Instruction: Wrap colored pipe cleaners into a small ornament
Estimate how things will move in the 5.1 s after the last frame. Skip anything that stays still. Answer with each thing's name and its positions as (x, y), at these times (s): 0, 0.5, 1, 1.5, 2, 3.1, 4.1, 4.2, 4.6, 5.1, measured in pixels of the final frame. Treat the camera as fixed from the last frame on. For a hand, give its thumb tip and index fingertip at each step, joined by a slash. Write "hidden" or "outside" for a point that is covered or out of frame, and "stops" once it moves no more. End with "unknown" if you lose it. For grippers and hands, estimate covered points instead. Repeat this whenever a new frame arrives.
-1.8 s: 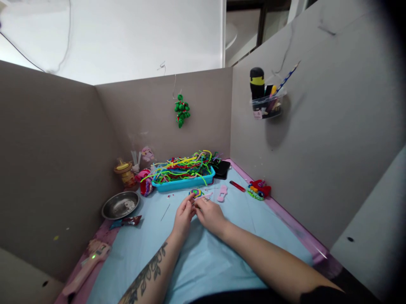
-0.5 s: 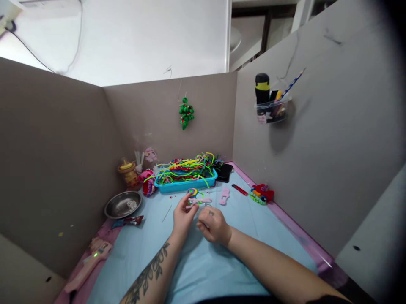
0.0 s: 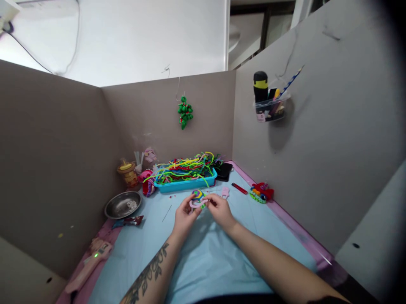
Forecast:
pink pipe cleaner: (197, 204) (200, 205) (193, 204) (192, 209) (188, 217) (197, 218) (187, 226) (188, 229) (192, 230) (208, 231)
right hand: (206, 201)/(203, 200) (205, 204)/(203, 195) (194, 220)/(192, 218) (197, 218)/(189, 217) (195, 230)/(183, 231) (204, 203)/(201, 205) (190, 246)/(184, 252) (191, 256)/(185, 262) (202, 202)/(201, 203) (202, 202)/(202, 204)

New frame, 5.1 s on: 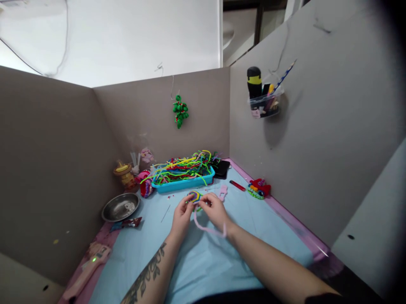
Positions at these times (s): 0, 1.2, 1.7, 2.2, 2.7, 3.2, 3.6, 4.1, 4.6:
pink pipe cleaner: (207, 230) (215, 220) (215, 204) (211, 194) (208, 194) (210, 193) (212, 194) (217, 201) (217, 203)
left hand: (193, 203)/(194, 196) (195, 204)/(195, 197) (191, 202)/(191, 197) (191, 203)/(187, 191) (194, 207)/(188, 191) (193, 204)/(193, 197) (192, 204)/(193, 197) (195, 205)/(194, 196) (194, 206)/(195, 200)
right hand: (200, 201)/(200, 203) (198, 201)/(198, 206) (199, 201)/(197, 201) (200, 199)/(201, 198) (199, 200)/(200, 204) (202, 198)/(203, 199) (204, 195)/(203, 197) (196, 206)/(196, 194) (197, 209)/(196, 199)

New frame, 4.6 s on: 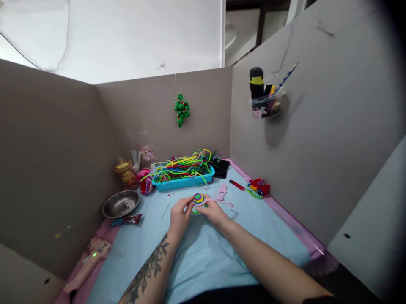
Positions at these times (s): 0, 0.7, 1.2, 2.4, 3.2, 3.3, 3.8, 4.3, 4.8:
multicolored pipe cleaner ornament: (199, 199) (195, 194) (194, 194) (197, 197) (191, 195) (190, 193) (186, 193) (179, 192) (181, 193)
pink pipe cleaner: (217, 201) (216, 207) (215, 204) (217, 208) (210, 188) (209, 188) (207, 188) (199, 188) (199, 197)
left hand: (194, 204)/(195, 198) (195, 203)/(191, 193) (193, 202)/(189, 192) (197, 205)/(185, 189) (190, 202)/(187, 191) (189, 200)/(185, 190) (186, 198)/(182, 190) (178, 197)/(175, 189) (180, 197)/(177, 189)
right hand: (196, 207)/(196, 197) (198, 202)/(194, 196) (197, 204)/(197, 200) (196, 207)/(193, 200) (215, 185)/(215, 187) (219, 183)/(218, 185) (224, 181)/(222, 182) (211, 192)/(210, 190) (209, 201)/(207, 201)

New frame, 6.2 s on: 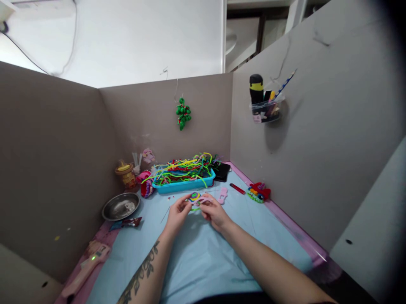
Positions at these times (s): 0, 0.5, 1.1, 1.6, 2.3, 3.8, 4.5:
pink pipe cleaner: (203, 199) (206, 197) (198, 203) (189, 214) (197, 205) (193, 203) (192, 195)
right hand: (199, 207)/(201, 201) (199, 204)/(204, 193) (200, 205)/(200, 208) (192, 219)/(189, 222) (202, 200)/(201, 200) (198, 203)/(199, 207) (200, 203)/(196, 202)

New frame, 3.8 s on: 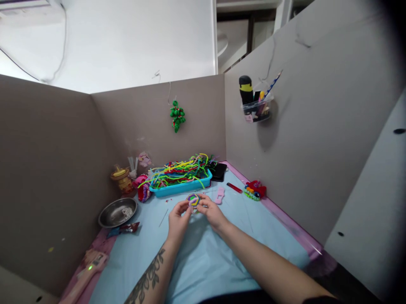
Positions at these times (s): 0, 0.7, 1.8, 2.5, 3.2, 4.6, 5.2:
multicolored pipe cleaner ornament: (193, 200) (190, 200) (184, 198) (193, 200) (197, 203) (193, 200) (193, 201)
pink pipe cleaner: (191, 205) (189, 198) (209, 201) (199, 189) stops
right hand: (196, 205)/(197, 209) (198, 205)/(194, 204) (204, 201)/(203, 204) (198, 203)/(202, 211) (202, 200)/(207, 205) (197, 204)/(194, 204) (196, 205)/(195, 206)

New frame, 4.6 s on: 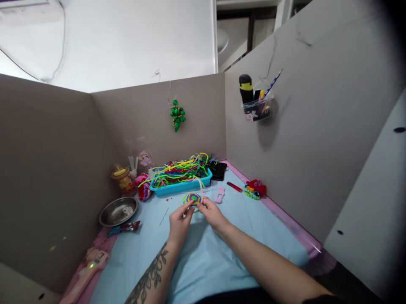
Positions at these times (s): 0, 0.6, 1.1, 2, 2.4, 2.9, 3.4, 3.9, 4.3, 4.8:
pink pipe cleaner: (201, 187) (201, 188) (203, 188) (204, 188) (204, 187) (203, 188) (204, 186) (206, 185) (202, 187) (210, 197)
right hand: (197, 203)/(194, 203) (196, 204)/(195, 205) (199, 200)/(201, 205) (198, 202)/(197, 204) (199, 202)/(197, 204) (198, 202)/(196, 205) (198, 203)/(198, 207) (198, 202)/(197, 202) (201, 199)/(201, 198) (213, 192)/(209, 189)

